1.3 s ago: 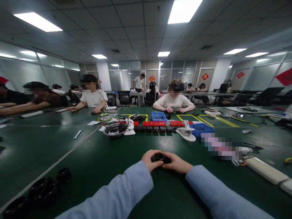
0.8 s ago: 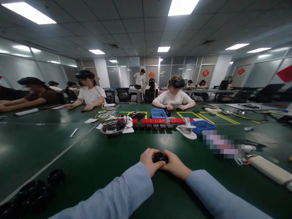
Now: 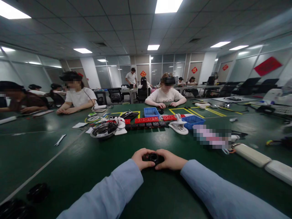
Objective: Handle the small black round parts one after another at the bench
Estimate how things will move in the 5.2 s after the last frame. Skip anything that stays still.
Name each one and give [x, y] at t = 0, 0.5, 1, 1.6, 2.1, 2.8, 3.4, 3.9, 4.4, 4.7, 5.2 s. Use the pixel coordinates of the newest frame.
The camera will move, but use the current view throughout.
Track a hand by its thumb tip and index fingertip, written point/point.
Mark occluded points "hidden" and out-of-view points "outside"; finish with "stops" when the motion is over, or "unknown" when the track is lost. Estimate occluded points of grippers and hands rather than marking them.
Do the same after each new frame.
left hand: [154, 165]/[155, 153] [156, 160]/[152, 152] [154, 163]/[154, 152] [155, 158]/[151, 151] [155, 162]/[156, 152] [154, 160]/[155, 150] [155, 162]/[153, 153] [154, 162]/[155, 153] [155, 159]/[151, 153] [156, 169]/[155, 157] [157, 168]/[153, 158]
right hand: [156, 170]/[153, 160] [153, 163]/[156, 157] [158, 168]/[154, 160] [153, 162]/[157, 157] [159, 168]/[153, 159] [154, 167]/[152, 154] [155, 167]/[157, 158] [159, 168]/[154, 160] [153, 163]/[156, 156] [160, 176]/[153, 163] [155, 172]/[159, 164]

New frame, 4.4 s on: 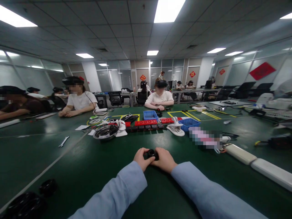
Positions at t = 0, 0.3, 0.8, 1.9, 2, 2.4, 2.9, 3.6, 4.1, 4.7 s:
small black round plastic part: [152, 155] [153, 161] [152, 161] [154, 163] stops
left hand: [153, 158]/[150, 152] [153, 167]/[153, 157] [154, 166]/[151, 157] [156, 170]/[154, 159] [155, 169]/[153, 159] [155, 169]/[153, 158] [155, 170]/[154, 158] [154, 168]/[154, 157] [155, 167]/[152, 158] [154, 169]/[154, 157]
right hand: [151, 162]/[154, 155] [158, 173]/[151, 161] [153, 170]/[157, 163] [156, 176]/[156, 165] [154, 175]/[157, 164] [153, 175]/[152, 162] [158, 175]/[155, 166] [158, 175]/[153, 163] [154, 172]/[157, 164] [158, 173]/[154, 165]

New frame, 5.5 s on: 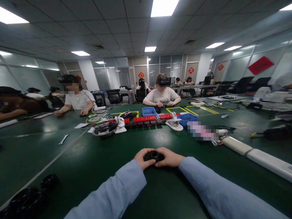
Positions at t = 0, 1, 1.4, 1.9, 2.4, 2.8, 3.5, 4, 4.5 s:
small black round plastic part: [154, 156] [154, 156] [153, 156] [153, 155] [154, 155] [152, 155] [151, 156] [154, 161] [155, 163]
left hand: [154, 161]/[154, 151] [154, 162]/[153, 152] [154, 162]/[153, 152] [153, 160]/[153, 151] [154, 160]/[152, 152] [154, 159]/[149, 153] [155, 164]/[151, 154] [155, 171]/[152, 160] [157, 177]/[151, 152]
right hand: [156, 167]/[152, 157] [155, 166]/[152, 156] [154, 167]/[155, 159] [154, 167]/[152, 154] [155, 167]/[155, 158] [154, 169]/[155, 156] [150, 156]/[149, 146] [156, 163]/[148, 156] [156, 156]/[155, 148]

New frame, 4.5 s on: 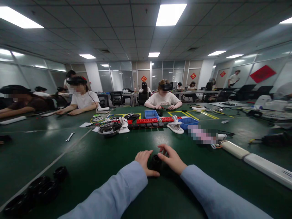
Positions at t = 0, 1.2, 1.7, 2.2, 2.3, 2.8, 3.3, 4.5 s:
left hand: [158, 174]/[153, 152] [162, 173]/[154, 156] [160, 172]/[157, 160] [161, 173]/[156, 155] [160, 171]/[155, 157] [160, 172]/[157, 160] [161, 171]/[156, 160] [159, 170]/[158, 154]
right hand: [158, 154]/[157, 148] [155, 159]/[157, 149] [158, 161]/[153, 160] [153, 161]/[157, 149] [153, 161]/[157, 152] [159, 161]/[152, 163] [153, 163]/[158, 154] [154, 164]/[155, 149]

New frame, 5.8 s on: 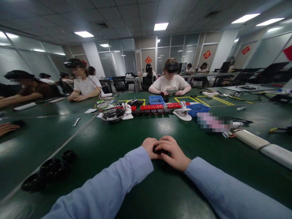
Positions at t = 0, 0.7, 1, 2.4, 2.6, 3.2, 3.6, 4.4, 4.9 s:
small black round plastic part: [161, 150] [158, 142] [158, 142] [160, 140] [160, 139] [160, 141] [162, 141] [160, 140] [160, 137]
left hand: [162, 157]/[159, 147] [159, 149]/[156, 141] [160, 151]/[158, 141] [161, 149]/[158, 140] [162, 147]/[158, 135] [162, 151]/[159, 141] [162, 152]/[159, 142] [161, 150]/[158, 141] [160, 144]/[159, 135]
right hand: [162, 154]/[157, 151] [157, 142]/[157, 139] [163, 142]/[157, 140] [161, 146]/[157, 133] [159, 144]/[160, 132] [161, 146]/[157, 138] [164, 145]/[157, 136] [161, 145]/[157, 136] [160, 139]/[160, 129]

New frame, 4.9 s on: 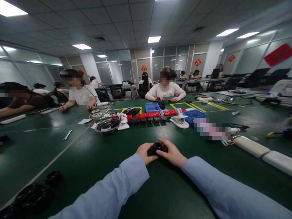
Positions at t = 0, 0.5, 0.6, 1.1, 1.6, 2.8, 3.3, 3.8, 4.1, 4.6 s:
left hand: [157, 157]/[156, 146] [159, 156]/[155, 149] [159, 159]/[155, 151] [156, 157]/[156, 145] [160, 160]/[156, 151] [160, 163]/[156, 153] [160, 159]/[153, 151] [158, 165]/[156, 154] [156, 157]/[155, 150] [160, 157]/[154, 151]
right hand: [157, 152]/[157, 140] [156, 152]/[157, 145] [157, 154]/[155, 145] [158, 152]/[155, 143] [156, 156]/[154, 145] [160, 161]/[154, 148] [155, 155]/[158, 147] [161, 160]/[154, 150] [158, 154]/[156, 144] [156, 154]/[156, 146]

